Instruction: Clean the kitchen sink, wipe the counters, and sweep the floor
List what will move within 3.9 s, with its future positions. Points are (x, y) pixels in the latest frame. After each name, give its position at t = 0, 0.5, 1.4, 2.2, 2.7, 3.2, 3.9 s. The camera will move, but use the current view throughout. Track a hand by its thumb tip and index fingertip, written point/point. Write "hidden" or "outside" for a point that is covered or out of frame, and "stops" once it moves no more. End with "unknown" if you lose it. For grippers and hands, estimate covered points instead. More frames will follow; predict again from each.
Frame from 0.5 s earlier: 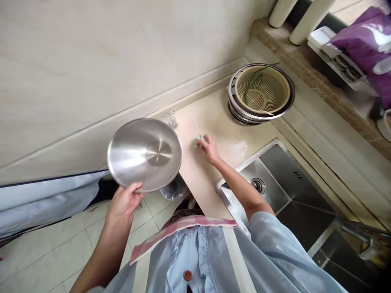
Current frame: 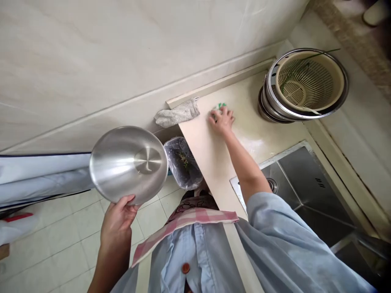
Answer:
green and white striped dishcloth: (221, 110) (225, 160) (226, 156) (209, 177) (274, 230) (276, 237) (301, 250)
stainless steel bowl: (161, 147) (151, 152) (217, 122) (229, 111) stops
right hand: (208, 116)/(211, 112) (223, 166)/(219, 164) (237, 159)/(235, 155) (207, 193)/(207, 186) (302, 250)/(288, 235) (284, 252)/(286, 262) outside/(311, 275)

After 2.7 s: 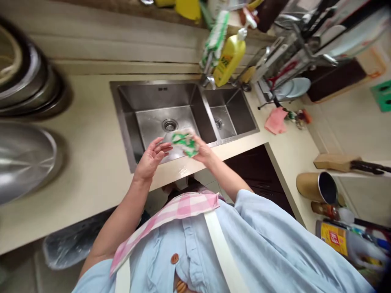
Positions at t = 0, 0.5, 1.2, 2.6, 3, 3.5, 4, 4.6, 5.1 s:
green and white striped dishcloth: (184, 142) (202, 138) (207, 123) (187, 118) (181, 114) (162, 144) (110, 120) (107, 110) (121, 167)
left hand: (162, 151)/(164, 139) (210, 116)/(199, 125) (214, 122)/(205, 109) (164, 108)/(172, 115) (128, 129)/(147, 137) (154, 163)/(143, 167) (119, 146)/(111, 142) (96, 186)/(102, 184) (86, 197)/(94, 195)
right hand: (186, 132)/(181, 137) (193, 142)/(198, 144) (214, 132)/(205, 131) (192, 114)/(190, 116) (198, 90)/(199, 97) (166, 113)/(169, 110) (107, 105)/(107, 86) (90, 107)/(98, 89) (108, 182)/(96, 162)

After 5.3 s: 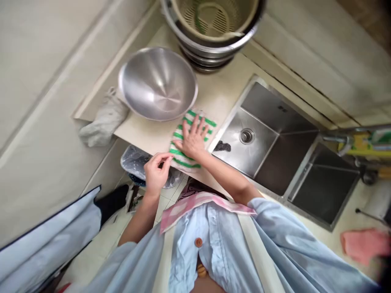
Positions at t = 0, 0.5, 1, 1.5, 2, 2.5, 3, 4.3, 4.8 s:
green and white striped dishcloth: (191, 141) (236, 182) (291, 213) (305, 226) outside (354, 289) (356, 229) (350, 187) (343, 192)
pink rubber gloves: (365, 244) (365, 244) (365, 244) (365, 244) (368, 246) outside (390, 262) (360, 226) (349, 221)
left hand: (171, 158)/(172, 157) (212, 168)/(208, 165) (281, 227)/(276, 222) (359, 256)/(357, 249) (357, 238)/(366, 231) (386, 270)/(371, 254) outside/(378, 236) (365, 226)/(344, 204) (352, 222)/(335, 203)
right hand: (173, 143)/(182, 123) (232, 187)/(233, 174) (287, 213)/(296, 205) (315, 229)/(311, 219) outside/(325, 290) (356, 279)/(360, 285) (352, 225)/(359, 222) (351, 191)/(350, 183) (344, 192)/(347, 188)

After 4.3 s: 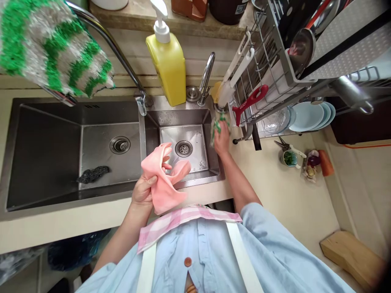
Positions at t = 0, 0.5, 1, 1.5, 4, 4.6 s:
green and white striped dishcloth: (219, 127) (222, 134) (222, 142) (257, 147) (255, 174) (255, 174)
pink rubber gloves: (164, 177) (160, 178) (178, 174) (204, 175) (220, 179) (223, 181)
small bowl of chopped greens: (289, 158) (289, 158) (289, 158) (289, 158) (300, 193) (304, 198)
left hand: (159, 176)/(161, 161) (154, 179)/(153, 167) (175, 170)/(177, 156) (202, 172)/(200, 159) (211, 193)/(219, 191) (216, 193)/(222, 188)
right hand: (215, 131)/(215, 123) (217, 135)/(222, 128) (212, 147)/(216, 137) (247, 150)/(255, 142) (299, 193)/(296, 189) (292, 169)/(302, 156)

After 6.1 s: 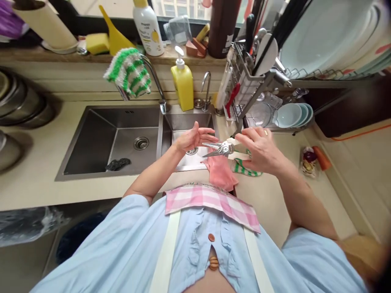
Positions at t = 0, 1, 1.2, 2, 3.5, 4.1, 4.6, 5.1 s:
kitchen scissors with cream handles: (227, 148) (199, 137) (196, 141) (190, 149) (196, 154) (187, 152) (163, 151) (155, 144)
left hand: (204, 123)/(215, 134) (161, 125)/(160, 133) (169, 123)/(167, 130) (181, 148)/(179, 140) (184, 147)/(184, 146) (141, 147)/(143, 150) (142, 154)/(146, 151) (137, 144)/(138, 142)
right hand: (242, 154)/(234, 140) (204, 148)/(206, 134) (202, 151)/(203, 137) (200, 156)/(197, 143) (204, 158)/(191, 167) (195, 163)/(191, 148) (175, 155)/(163, 142) (165, 150)/(155, 136)

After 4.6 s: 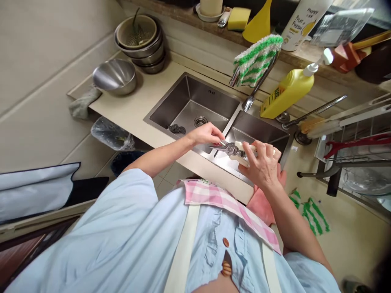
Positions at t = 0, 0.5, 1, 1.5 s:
kitchen scissors with cream handles: (233, 149) (226, 135) (236, 125) (222, 120)
left hand: (222, 144)/(226, 143) (218, 130)/(219, 129) (219, 118)/(218, 120) (226, 116)/(225, 118)
right hand: (244, 161)/(242, 143) (235, 149)/(235, 132) (235, 136)/(242, 128) (250, 99)/(247, 108)

